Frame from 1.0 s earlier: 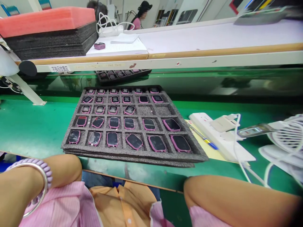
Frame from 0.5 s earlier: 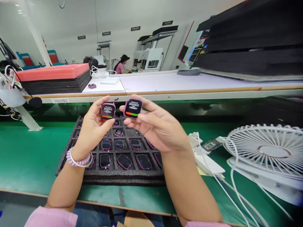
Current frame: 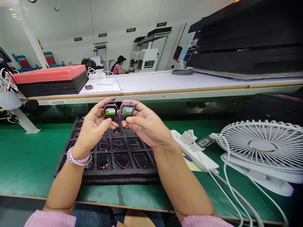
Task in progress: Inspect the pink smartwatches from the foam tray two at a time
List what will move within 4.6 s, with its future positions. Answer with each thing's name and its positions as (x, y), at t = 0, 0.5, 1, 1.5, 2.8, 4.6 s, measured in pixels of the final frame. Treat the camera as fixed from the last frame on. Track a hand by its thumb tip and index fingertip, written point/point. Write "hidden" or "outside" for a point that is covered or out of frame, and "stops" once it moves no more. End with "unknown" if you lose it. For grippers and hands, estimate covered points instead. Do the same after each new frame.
pink smartwatch: (110, 112) (113, 115) (107, 111) (94, 66) (101, 129) hidden
pink smartwatch: (127, 112) (128, 113) (121, 111) (120, 61) (117, 133) hidden
left hand: (113, 119)/(111, 99) (113, 117)/(114, 101) (104, 110)/(109, 98) (99, 82)/(98, 47) (111, 132)/(106, 115) unknown
right hand: (124, 120)/(123, 103) (123, 118)/(123, 105) (121, 103)/(118, 102) (126, 37)/(114, 53) (116, 134)/(113, 117) unknown

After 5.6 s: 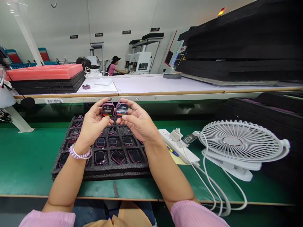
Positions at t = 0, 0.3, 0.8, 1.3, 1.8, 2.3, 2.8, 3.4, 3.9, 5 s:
pink smartwatch: (108, 110) (109, 112) (124, 120) (126, 129) (125, 131) hidden hidden hidden hidden hidden
pink smartwatch: (122, 110) (124, 114) (137, 119) (138, 127) (136, 131) (136, 131) hidden hidden hidden hidden
pink smartwatch: (71, 144) (71, 144) (71, 144) (71, 144) (70, 146) (74, 129) (98, 111) (99, 114) stops
pink smartwatch: (86, 143) (86, 143) (86, 143) (86, 143) (86, 143) (92, 126) (112, 111) (113, 114) stops
left hand: (110, 117)/(109, 98) (110, 112)/(110, 101) (126, 126)/(124, 116) (127, 133)/(123, 122) (74, 142)/(68, 145) (82, 128)/(79, 127) (105, 114)/(103, 104) (107, 118)/(104, 105) (108, 116)/(105, 105) (110, 115)/(105, 105)
right hand: (121, 117)/(120, 101) (120, 111)/(122, 106) (135, 126)/(133, 112) (136, 130)/(132, 120) (99, 142)/(97, 140) (89, 129)/(92, 126) (114, 114)/(111, 102) (115, 114)/(111, 103) (117, 114)/(113, 103) (117, 115)/(113, 104)

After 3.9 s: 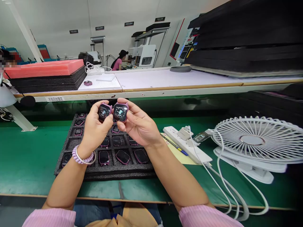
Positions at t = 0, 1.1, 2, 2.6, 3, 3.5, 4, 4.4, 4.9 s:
left hand: (112, 115)/(108, 103) (115, 113)/(109, 102) (114, 113)/(109, 102) (115, 115)/(109, 103) (112, 106)/(108, 103) (111, 110)/(108, 101) (112, 115)/(108, 101) stops
right hand: (123, 112)/(118, 100) (123, 113)/(117, 101) (123, 114)/(117, 101) (123, 114)/(117, 102) (124, 106)/(120, 103) (124, 114)/(121, 101) (126, 111)/(121, 100) (127, 113)/(124, 99) (126, 107)/(123, 97)

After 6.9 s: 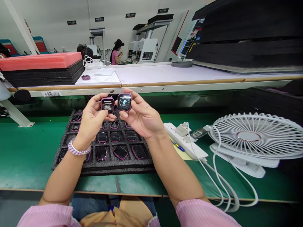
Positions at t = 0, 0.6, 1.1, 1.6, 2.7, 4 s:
right hand: (127, 101)/(123, 91) (127, 101)/(124, 91) (126, 100)/(122, 91) (124, 108)/(122, 97) (120, 113)/(120, 97) (121, 109)/(120, 98)

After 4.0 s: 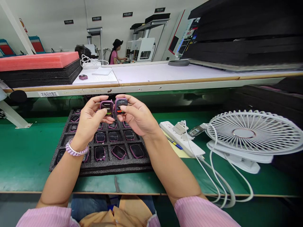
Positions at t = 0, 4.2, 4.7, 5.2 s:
pink smartwatch: (107, 108) hidden hidden (103, 103)
pink smartwatch: (122, 106) hidden hidden (155, 105)

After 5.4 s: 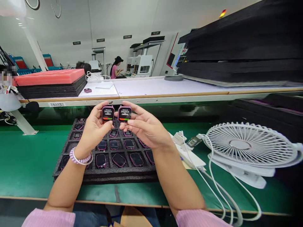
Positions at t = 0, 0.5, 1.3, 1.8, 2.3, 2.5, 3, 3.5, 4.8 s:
pink smartwatch: (108, 113) (112, 114) (110, 114) (102, 85) (96, 70) (96, 78) (99, 124) (100, 130) hidden
pink smartwatch: (125, 113) (127, 114) (124, 114) (119, 84) (120, 68) (119, 76) (116, 126) (117, 130) (143, 121)
left hand: (117, 121)/(109, 103) (113, 119)/(111, 103) (109, 118)/(110, 104) (109, 97)/(102, 71) (108, 84)/(95, 50) (109, 91)/(97, 59) (109, 132)/(101, 112) (106, 133)/(101, 117) unknown
right hand: (125, 123)/(121, 103) (124, 120)/(123, 106) (120, 121)/(120, 107) (121, 75)/(117, 74) (119, 84)/(115, 52) (116, 91)/(115, 61) (115, 134)/(113, 114) (114, 134)/(112, 119) (139, 114)/(122, 110)

